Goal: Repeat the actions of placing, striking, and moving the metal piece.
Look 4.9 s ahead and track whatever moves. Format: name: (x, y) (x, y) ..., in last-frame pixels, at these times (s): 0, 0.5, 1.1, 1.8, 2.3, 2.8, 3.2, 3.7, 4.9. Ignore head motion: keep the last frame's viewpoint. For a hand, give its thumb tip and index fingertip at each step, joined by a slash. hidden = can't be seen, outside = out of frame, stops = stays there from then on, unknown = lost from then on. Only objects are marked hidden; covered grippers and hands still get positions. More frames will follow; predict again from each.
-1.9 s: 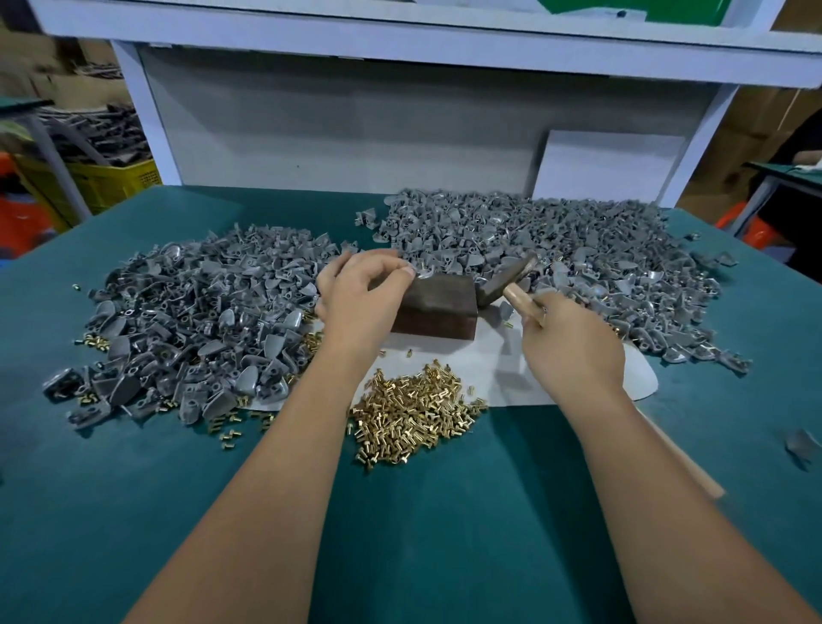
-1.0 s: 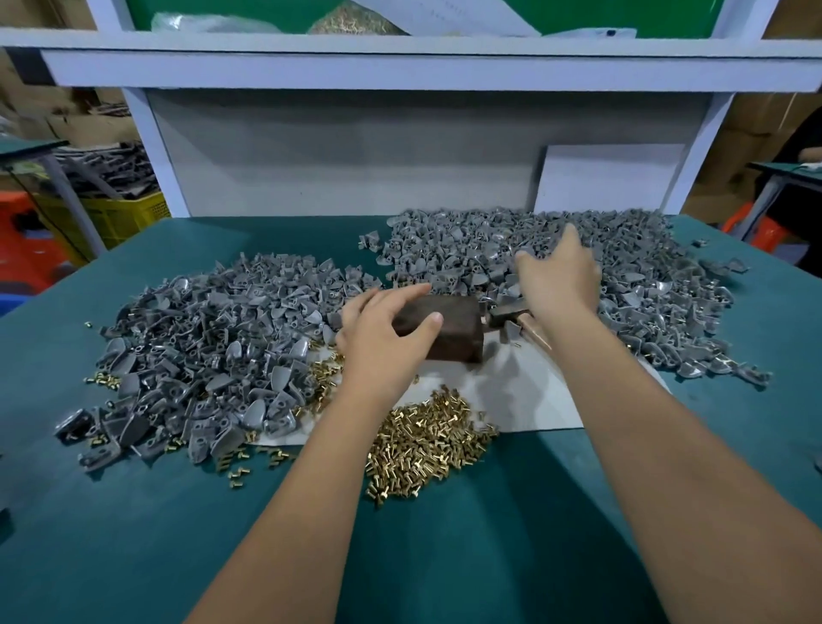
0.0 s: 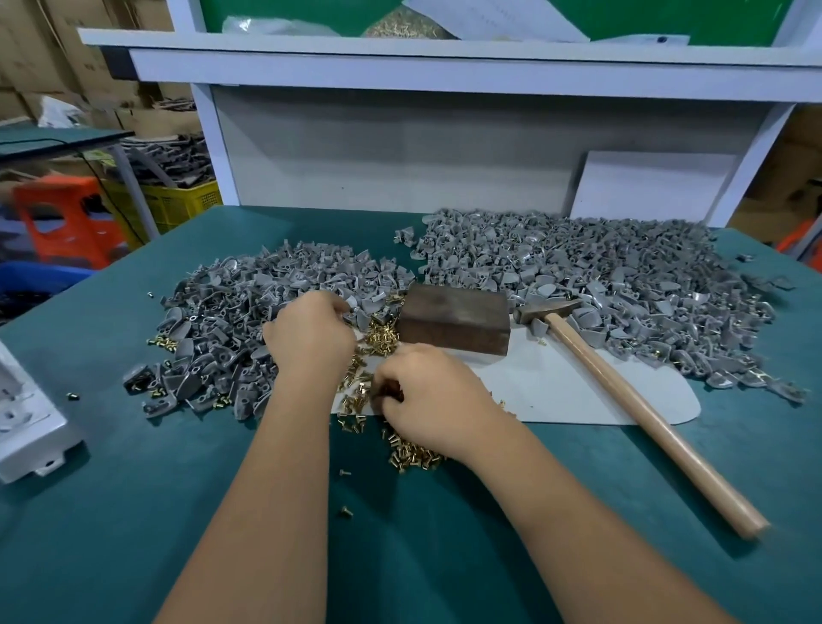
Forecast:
small grey metal piece: hidden (391, 286) (426, 305) (441, 305) (444, 317) (450, 317) (458, 319) stops
small brass rivet: hidden hidden hidden hidden hidden (480, 313) (465, 313) hidden (464, 292)
left hand: (325, 322)/(347, 300) (380, 290)/(401, 271) (410, 298)/(419, 291) (427, 307)/(436, 297) (424, 311)/(438, 314) (438, 312)/(450, 298) (444, 317)/(449, 309) (448, 316)/(455, 319) (456, 291)/(455, 289)
right hand: (378, 395)/(371, 394) (403, 362)/(394, 349) (486, 312)/(474, 302) (498, 313)/(481, 295) (510, 309)/(500, 287) (488, 316)/(474, 298) (478, 311)/(452, 272) (487, 312)/(470, 274) (475, 296)/(462, 284)

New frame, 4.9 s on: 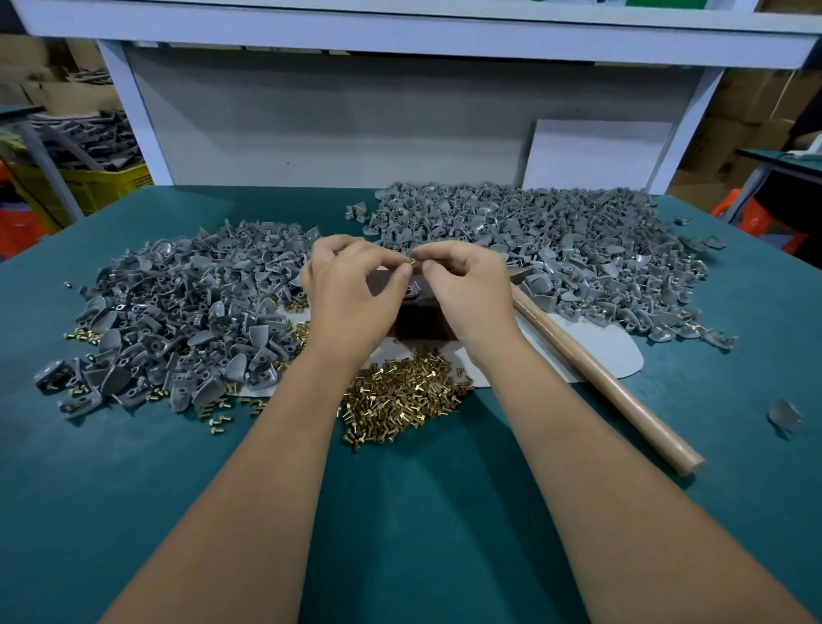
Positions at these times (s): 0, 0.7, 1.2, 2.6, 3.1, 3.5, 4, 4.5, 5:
left hand: (405, 260)/(405, 258) (401, 254)/(413, 266) (404, 283)/(408, 280) (411, 287)/(413, 288) stops
right hand: (426, 265)/(410, 252) (414, 267)/(408, 253) (418, 279)/(410, 277) (418, 280)/(409, 280) (416, 281)/(408, 287) (430, 263)/(413, 266) (411, 279)/(408, 284) (413, 284)/(410, 287) (425, 265)/(411, 275)

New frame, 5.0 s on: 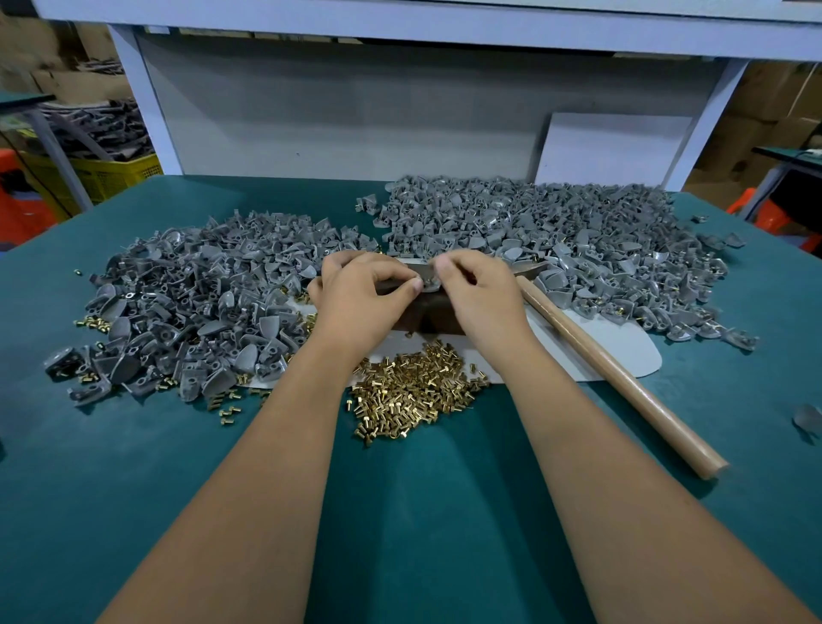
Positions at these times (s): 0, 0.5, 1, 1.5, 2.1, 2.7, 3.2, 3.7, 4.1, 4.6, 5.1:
hammer with wooden handle: (600, 359) (600, 359) (600, 359) (600, 359) (600, 359) (600, 359) (600, 359) (600, 359) (598, 356) (601, 308) (579, 314)
right hand: (440, 258)/(425, 268) (429, 273)/(427, 276) (428, 271)/(424, 276) (431, 268)/(425, 273) (431, 277)/(426, 279) (454, 257)/(433, 263) (428, 274)/(426, 280) (454, 255)/(444, 249) (535, 298)/(553, 296) (522, 232)/(527, 215) (499, 251)/(484, 196)

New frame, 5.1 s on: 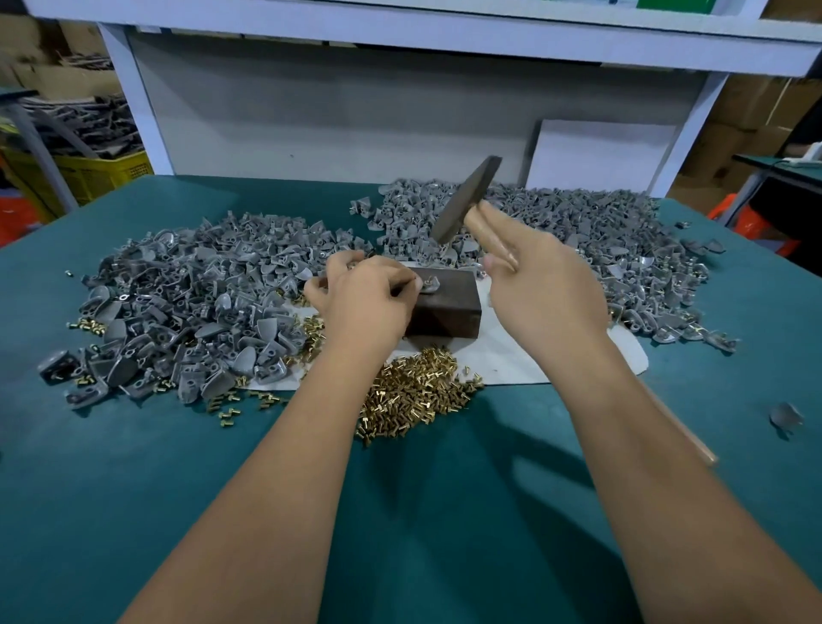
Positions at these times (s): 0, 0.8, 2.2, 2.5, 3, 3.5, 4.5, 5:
hammer with wooden handle: (572, 318) (586, 338) (587, 370) stops
right hand: (493, 256)/(479, 202) (482, 275)/(460, 225) (430, 269)/(425, 269) (436, 274)/(427, 274) (438, 273)/(428, 276) (438, 274)/(430, 276) (433, 275)/(427, 282) (431, 274)/(431, 285)

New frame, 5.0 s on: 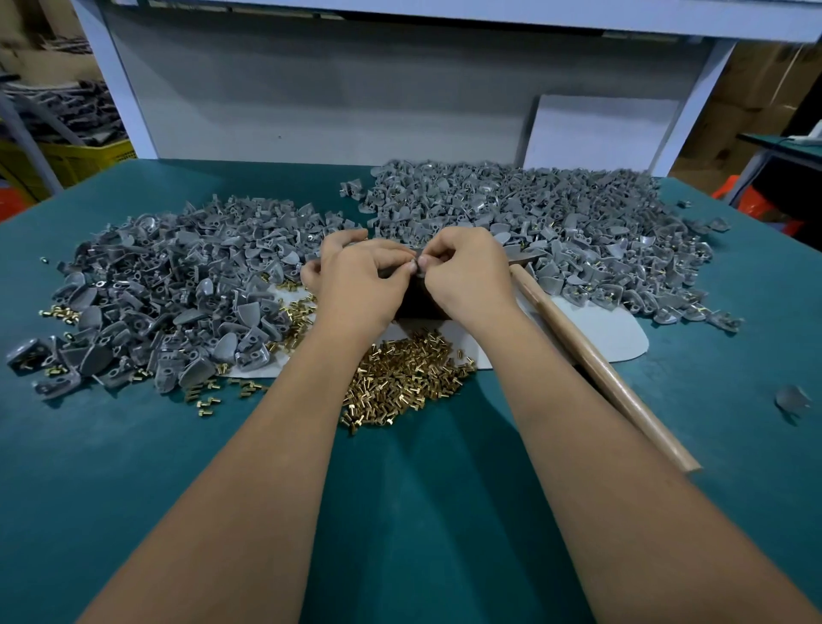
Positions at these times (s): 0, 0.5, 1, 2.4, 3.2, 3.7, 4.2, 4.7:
hammer with wooden handle: (586, 351) (586, 351) (586, 351) (611, 265) (624, 267) (587, 240) (593, 287) (584, 267)
right hand: (423, 254)/(421, 265) (438, 241)/(424, 261) (423, 259)/(418, 262) (480, 219)/(465, 175) (479, 229)/(444, 190) (491, 187)/(468, 117) (477, 241)/(440, 201) (509, 196)/(492, 153)

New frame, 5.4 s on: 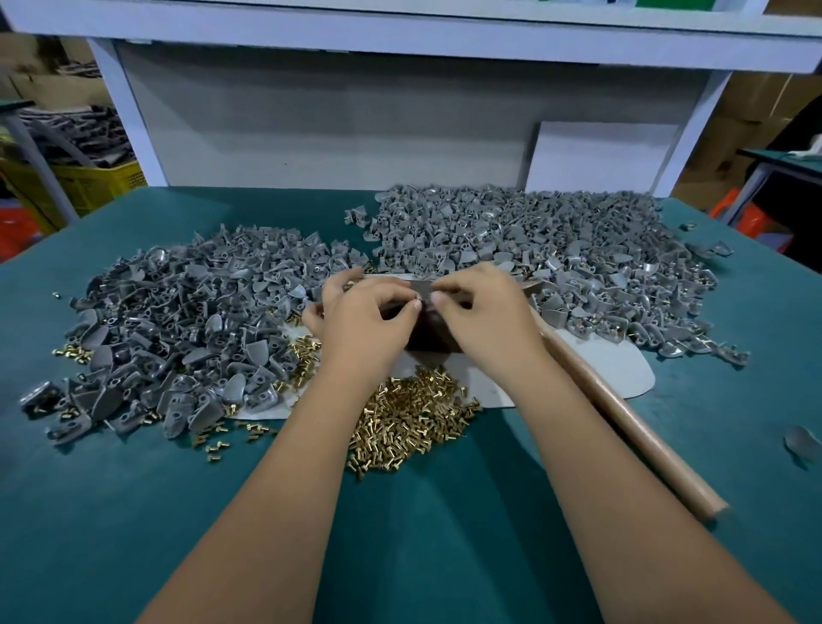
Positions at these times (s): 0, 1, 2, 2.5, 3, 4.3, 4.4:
small grey metal piece: (425, 300) (422, 302) (429, 294) (443, 323) (442, 325) (425, 305) (425, 305)
left hand: (415, 294)/(418, 296) (413, 291)/(417, 293) (411, 281)/(425, 297) (442, 312)/(446, 306) (441, 317)/(450, 312) (422, 295)/(425, 296) (420, 296)/(424, 295)
right hand: (432, 293)/(426, 286) (430, 296)/(427, 298) (439, 296)/(437, 296) (444, 317)/(443, 321) (442, 321)/(443, 324) (427, 300)/(425, 301) (427, 301)/(424, 303)

